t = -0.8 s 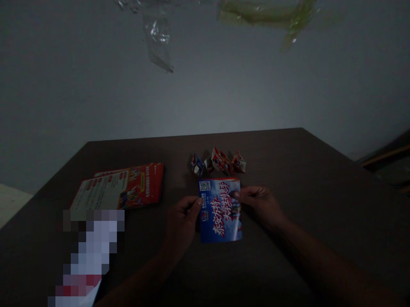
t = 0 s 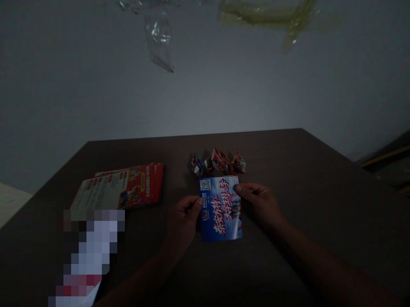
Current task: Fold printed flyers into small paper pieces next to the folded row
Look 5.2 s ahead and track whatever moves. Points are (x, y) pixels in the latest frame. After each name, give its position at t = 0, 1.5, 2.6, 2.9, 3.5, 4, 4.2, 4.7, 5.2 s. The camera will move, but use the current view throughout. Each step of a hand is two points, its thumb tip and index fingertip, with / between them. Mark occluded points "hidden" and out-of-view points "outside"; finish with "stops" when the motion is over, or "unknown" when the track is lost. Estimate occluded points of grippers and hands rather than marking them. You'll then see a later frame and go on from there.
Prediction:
blue printed flyer: (221, 208) (217, 201) (215, 201) (215, 199) (212, 197) (210, 194) (214, 197) (221, 211) (221, 213)
left hand: (204, 200)/(205, 204) (199, 196)/(201, 198) (196, 195)/(198, 196) (196, 195)/(197, 196) (193, 194)/(194, 195) (191, 192)/(192, 194) (194, 194)/(196, 196) (202, 201)/(199, 201) (215, 215)/(220, 207)
right hand: (237, 189)/(234, 190) (233, 194)/(230, 199) (229, 200)/(229, 204) (229, 201)/(228, 204) (228, 203)/(226, 203) (227, 206)/(227, 206) (229, 211)/(227, 207) (231, 205)/(229, 191) (232, 204)/(229, 195)

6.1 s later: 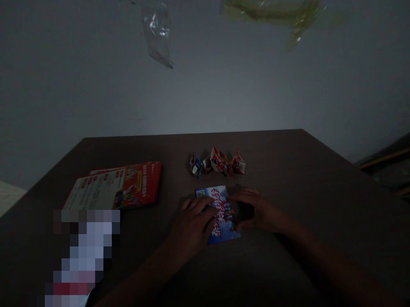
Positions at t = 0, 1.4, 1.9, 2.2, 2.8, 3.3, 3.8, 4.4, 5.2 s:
blue printed flyer: (218, 214) (219, 215) (220, 216) (219, 217) (216, 208) (214, 203) (223, 208) (221, 209) (220, 211)
left hand: (215, 220)/(221, 214) (214, 220)/(220, 214) (218, 228)/(221, 215) (223, 252)/(222, 217) (217, 231)/(222, 228) (210, 221)/(216, 214) (219, 232)/(223, 221) (219, 225)/(221, 224) (217, 223)/(219, 221)
right hand: (237, 233)/(227, 200) (242, 246)/(225, 184) (242, 250)/(227, 186) (241, 249)/(227, 186) (235, 218)/(226, 187) (240, 205)/(230, 194) (236, 228)/(229, 214) (232, 232)/(229, 227) (233, 230)/(233, 230)

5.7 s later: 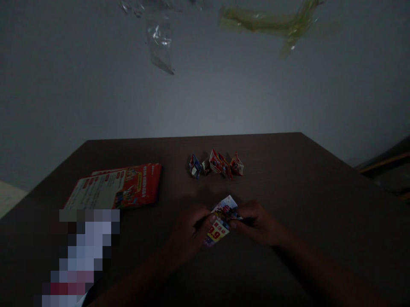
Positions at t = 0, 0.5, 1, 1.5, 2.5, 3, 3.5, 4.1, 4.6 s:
blue printed flyer: (220, 220) (217, 220) (217, 219) (216, 214) (213, 225) (212, 238) (209, 246) (213, 249) (213, 250)
left hand: (213, 216)/(215, 221) (209, 213)/(209, 221) (208, 211)/(208, 223) (205, 211)/(207, 219) (208, 211)/(208, 205) (209, 213)/(215, 217) (212, 213)/(213, 226) (217, 220)/(215, 237) (218, 221)/(213, 239)
right hand: (231, 226)/(233, 232) (232, 215)/(233, 225) (231, 214)/(229, 221) (231, 211)/(233, 210) (232, 214)/(233, 213) (230, 221)/(229, 223) (233, 238)/(228, 235) (240, 248)/(234, 241) (237, 251)/(230, 248)

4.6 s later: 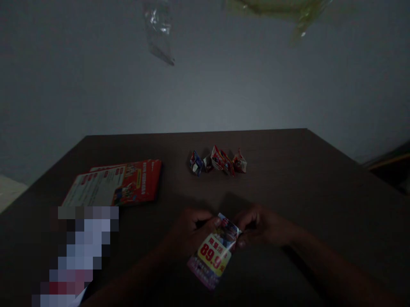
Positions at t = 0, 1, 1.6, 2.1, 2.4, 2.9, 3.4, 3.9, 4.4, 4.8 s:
blue printed flyer: (215, 250) (218, 221) (218, 216) (218, 218) (218, 218) (219, 219) (221, 218) (222, 220) (222, 221) (220, 223)
left hand: (220, 220)/(215, 238) (207, 212)/(214, 210) (211, 208)/(214, 209) (210, 208)/(213, 212) (209, 209)/(213, 208) (208, 207)/(212, 209) (212, 212)/(217, 213) (211, 210)/(216, 211) (211, 210)/(215, 213) (209, 209)/(212, 212)
right hand: (241, 252)/(233, 248) (228, 217)/(227, 206) (230, 217)/(227, 205) (230, 214)/(224, 207) (229, 215)/(224, 206) (230, 215)/(224, 206) (232, 215)/(230, 210) (235, 214)/(233, 209) (236, 212)/(233, 211) (236, 210)/(234, 207)

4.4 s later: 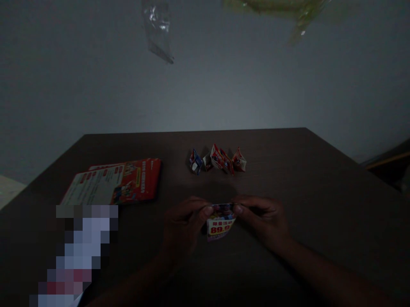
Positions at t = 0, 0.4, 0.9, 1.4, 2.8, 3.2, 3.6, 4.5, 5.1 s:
blue printed flyer: (220, 220) (218, 222) (218, 223) (219, 223) (216, 221) (217, 220) (217, 222) (237, 232) (238, 221)
left hand: (210, 209)/(214, 211) (208, 208)/(211, 211) (207, 207)/(211, 211) (208, 208)/(211, 211) (204, 204)/(206, 206) (204, 203)/(206, 206) (202, 202)/(204, 203) (213, 209)/(215, 194) (219, 221)/(225, 214)

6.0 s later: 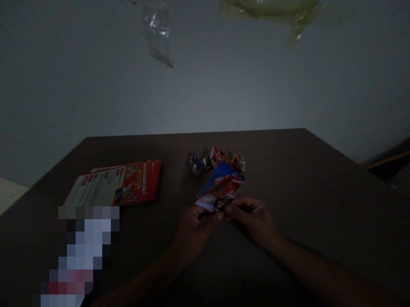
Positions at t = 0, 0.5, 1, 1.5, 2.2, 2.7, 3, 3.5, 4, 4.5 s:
blue printed flyer: (221, 188) (222, 189) (222, 190) (221, 190) (223, 189) (225, 189) (225, 191) (223, 190) (223, 195) (224, 199)
left hand: (224, 214)/(225, 217) (224, 214)/(222, 217) (223, 215)/(223, 211) (224, 215)/(226, 211) (223, 216)/(222, 220) (219, 209)/(219, 222) (211, 203)/(213, 214) (209, 200)/(209, 212) (211, 204)/(211, 209) (213, 206)/(214, 209)
right hand: (227, 210)/(227, 212) (233, 204)/(233, 206) (245, 191)/(244, 193) (229, 204)/(231, 211) (248, 185)/(247, 190) (237, 194)/(241, 205) (236, 195)/(240, 207) (234, 197)/(235, 201) (237, 193)/(241, 175) (239, 190)/(243, 178)

